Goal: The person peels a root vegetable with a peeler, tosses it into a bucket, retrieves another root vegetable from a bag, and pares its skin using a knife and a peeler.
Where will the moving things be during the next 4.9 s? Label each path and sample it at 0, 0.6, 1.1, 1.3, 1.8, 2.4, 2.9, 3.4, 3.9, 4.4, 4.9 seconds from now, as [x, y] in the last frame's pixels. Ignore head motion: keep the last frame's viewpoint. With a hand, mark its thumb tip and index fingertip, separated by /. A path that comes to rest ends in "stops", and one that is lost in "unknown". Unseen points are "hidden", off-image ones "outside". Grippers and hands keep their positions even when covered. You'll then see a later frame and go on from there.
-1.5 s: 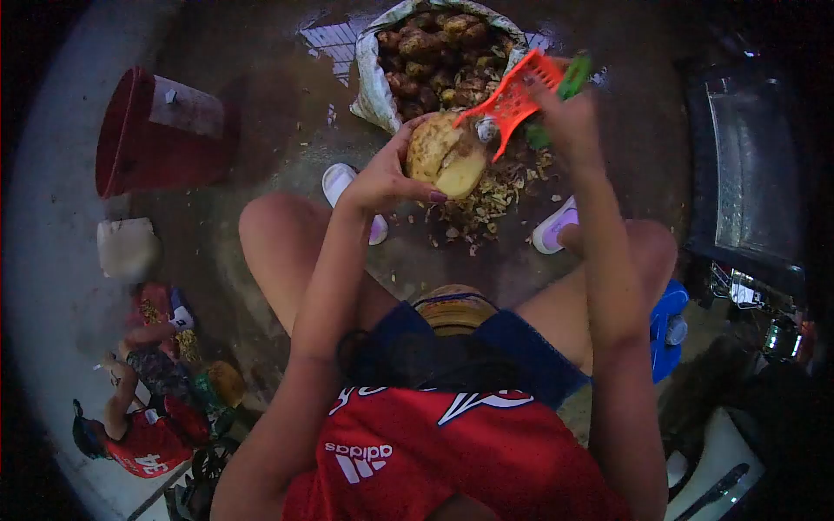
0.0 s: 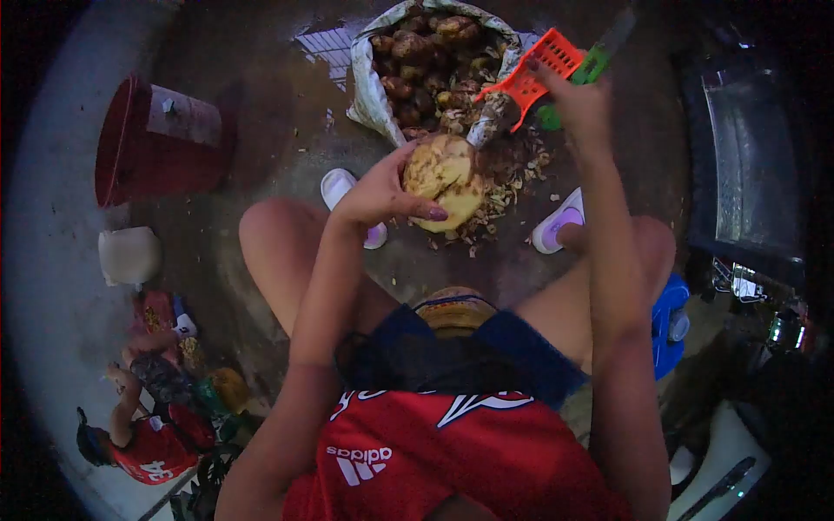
large partly peeled root vegetable: [443, 181] [442, 169] [442, 161] [449, 166] [448, 163] [436, 144] [433, 165] [442, 129] [428, 91] [427, 113] [428, 109]
orange plastic peeler: [532, 78] [527, 77] [478, 116] [530, 77] [540, 70] [523, 87] [492, 114] [525, 89] [488, 120] [563, 102] [562, 95]
green-handled knife: [594, 63] [581, 71] [530, 89] [586, 72] [599, 67] [578, 72] [544, 90] [581, 79] [539, 86] [617, 83] [609, 77]
left hand: [445, 213]/[445, 149] [451, 202]/[444, 136] [458, 195]/[442, 134] [460, 200]/[448, 138] [460, 200]/[444, 133] [441, 170]/[413, 115] [398, 138]/[429, 129] [418, 135]/[428, 121] [415, 114]/[444, 108] [413, 103]/[405, 92] [440, 115]/[418, 105]
right hand: [537, 67]/[547, 58] [522, 70]/[541, 67] [483, 97]/[503, 89] [535, 63]/[549, 68] [543, 59]/[556, 64] [526, 72]/[538, 80] [497, 94]/[507, 98] [531, 75]/[538, 81] [486, 101]/[497, 97] [568, 82]/[578, 93] [563, 77]/[577, 76]

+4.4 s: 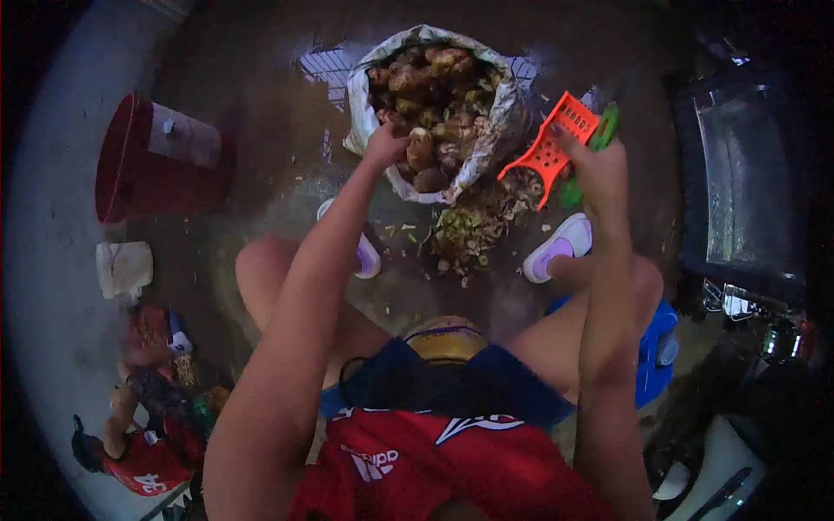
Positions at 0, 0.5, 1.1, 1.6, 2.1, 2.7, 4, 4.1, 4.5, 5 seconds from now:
large partly peeled root vegetable: [421, 150] [422, 143] [421, 144] [442, 212] [435, 212] [406, 188] [402, 176] [405, 174] [408, 165] [410, 175]
orange plastic peeler: [551, 148] [550, 142] [549, 128] [483, 169] [472, 151] [469, 187] [461, 211] [462, 214] [467, 216] [468, 211]
green-handled knife: [605, 128] [597, 122] [602, 118] [533, 134] [522, 124] [470, 169] [452, 195] [453, 194] [465, 186] [454, 187]
left hand: [408, 140]/[400, 128] [434, 151]/[413, 140] [407, 146]/[424, 128] [454, 237]/[449, 180] [443, 230]/[439, 178] [410, 201]/[411, 156] [407, 195]/[387, 152] [409, 195]/[387, 150] [426, 192]/[395, 144] [390, 192]/[408, 161]
right hand: [556, 130]/[566, 138] [552, 124]/[566, 120] [556, 113]/[555, 120] [487, 143]/[497, 130] [481, 128]/[494, 118] [477, 187]/[483, 173] [476, 214]/[472, 198] [473, 217]/[471, 200] [468, 215]/[472, 197] [478, 201]/[477, 188]

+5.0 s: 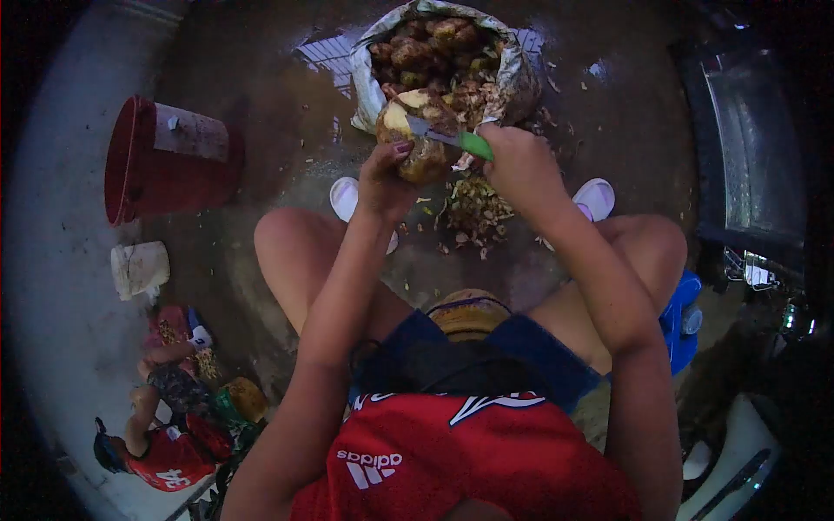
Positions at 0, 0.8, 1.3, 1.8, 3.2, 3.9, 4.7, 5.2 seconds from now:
large partly peeled root vegetable: [417, 133] [422, 149] [409, 148] [411, 126] [424, 145] [413, 145] stops
orange plastic peeler: [480, 166] [481, 156] [503, 154] [483, 160] hidden [499, 157] [511, 158] [512, 154]
green-handled knife: [464, 142] [474, 138] [502, 120] [477, 124] [456, 139] [493, 125] [505, 118] [465, 140]
left hand: [398, 149]/[414, 120] [395, 161]/[421, 116] [371, 165]/[403, 113] [422, 147]/[401, 104] [433, 153]/[432, 141] [420, 154]/[414, 140] [425, 171]/[410, 131] [426, 163]/[421, 122]
right hand: [490, 155]/[487, 142] [490, 158]/[488, 141] [502, 145]/[502, 130] [481, 158]/[481, 133] [483, 146]/[482, 141] [503, 143]/[501, 135] [511, 144]/[513, 135] [490, 151]/[487, 143]

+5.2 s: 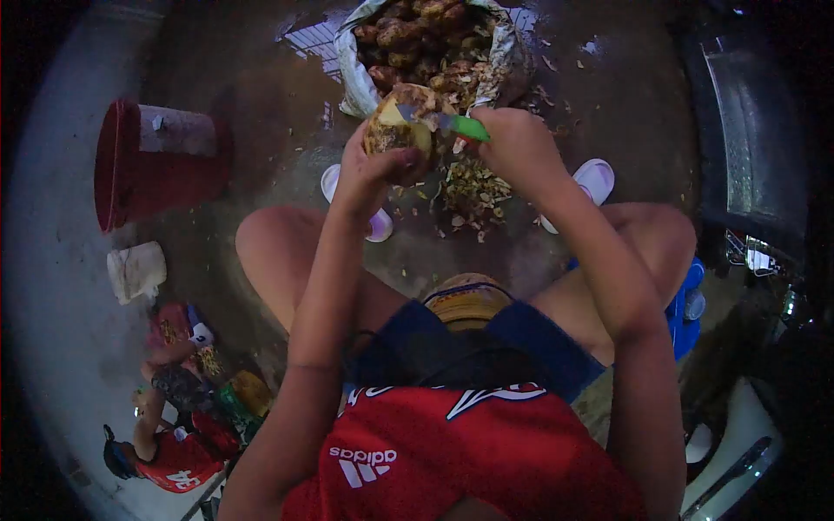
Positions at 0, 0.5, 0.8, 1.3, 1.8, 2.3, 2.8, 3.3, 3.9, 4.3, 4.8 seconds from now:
large partly peeled root vegetable: [404, 128] [413, 135] [412, 136] [419, 148] [419, 147] [426, 156] [425, 154] [403, 123] [413, 131] [399, 128] [417, 117]
orange plastic peeler: [508, 137] [509, 132] [503, 130] [491, 126] [515, 122] [499, 130] [482, 139] [471, 139] [488, 134] [489, 149] hidden
green-handled knife: [456, 124] [502, 92] [471, 122] [497, 101] [514, 90] [479, 131] [479, 124] [473, 124] [488, 108] [487, 117] [460, 152]
left hand: [414, 151]/[408, 107] [406, 165]/[407, 112] [400, 163]/[413, 106] [395, 178]/[418, 116] [406, 179]/[414, 115] [410, 186]/[414, 125] [409, 189]/[414, 124] [395, 146]/[397, 96] [408, 159]/[400, 100] [394, 153]/[367, 92] [368, 104]/[402, 90]
right hand: [484, 134]/[480, 126] [507, 119]/[507, 105] [490, 126]/[480, 113] [501, 129]/[494, 103] [519, 122]/[519, 99] [501, 136]/[500, 120] [506, 141]/[500, 126] [493, 143]/[488, 127] [498, 129]/[497, 104] [494, 150]/[488, 126] [483, 161]/[475, 142]

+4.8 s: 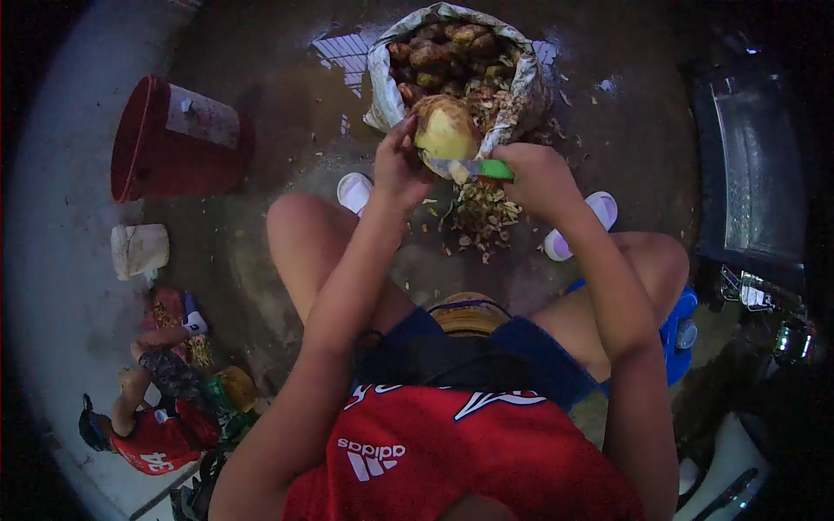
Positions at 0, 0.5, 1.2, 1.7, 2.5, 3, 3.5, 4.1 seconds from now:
large partly peeled root vegetable: [446, 133] [449, 139] [441, 144] [446, 152] [442, 157] [431, 159] [428, 139] [430, 139]
orange plastic peeler: hidden hidden [483, 165] [514, 147] [508, 130] [506, 135] [479, 168] hidden
green-handled knife: [481, 168] [479, 154] [493, 156] [506, 129] [506, 111] [494, 115] [468, 153] [467, 158]
right hand: [501, 179]/[495, 161] [510, 158]/[508, 154] [510, 169]/[509, 155] [528, 150]/[525, 138] [520, 129]/[515, 119] [515, 130]/[513, 121] [490, 168]/[487, 153] [498, 168]/[493, 153]

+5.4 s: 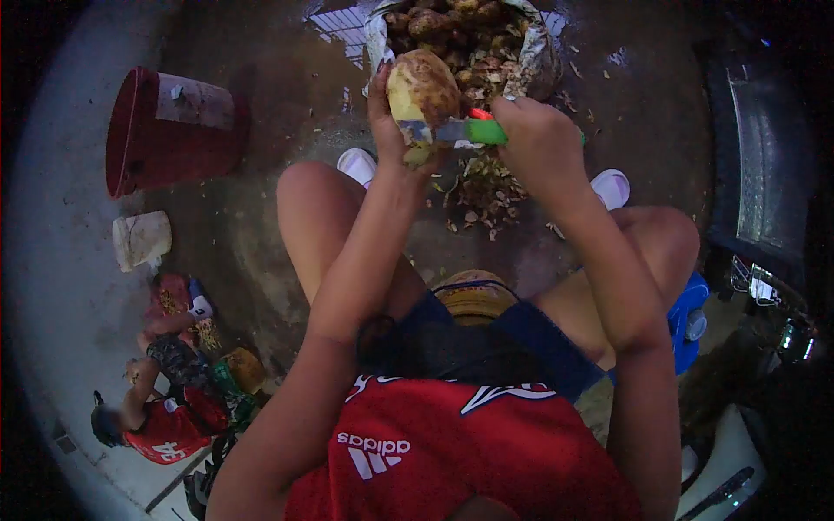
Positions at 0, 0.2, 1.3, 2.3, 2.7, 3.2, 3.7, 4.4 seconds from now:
large partly peeled root vegetable: [424, 100] [416, 104] [416, 106] [421, 107] [429, 101] [442, 100] [423, 89] [438, 99]
orange plastic peeler: [481, 115] [483, 114] [494, 108] [495, 145] hidden hidden hidden [541, 130]
green-handled knife: [470, 130] [492, 89] [490, 91] [481, 123] [468, 137] [472, 126] [466, 105] [527, 72]
left hand: [373, 71]/[420, 58] [359, 82]/[402, 63] [363, 84]/[410, 62] [388, 90]/[422, 77] [381, 78]/[431, 66] [394, 81]/[439, 64] [374, 77]/[416, 54] [401, 79]/[447, 65]
right hand: [507, 125]/[505, 121] [518, 108]/[519, 99] [511, 116]/[513, 100] [510, 147]/[510, 131] [506, 144]/[504, 137] [509, 133]/[509, 130] [498, 114]/[502, 112] [544, 105]/[544, 84]

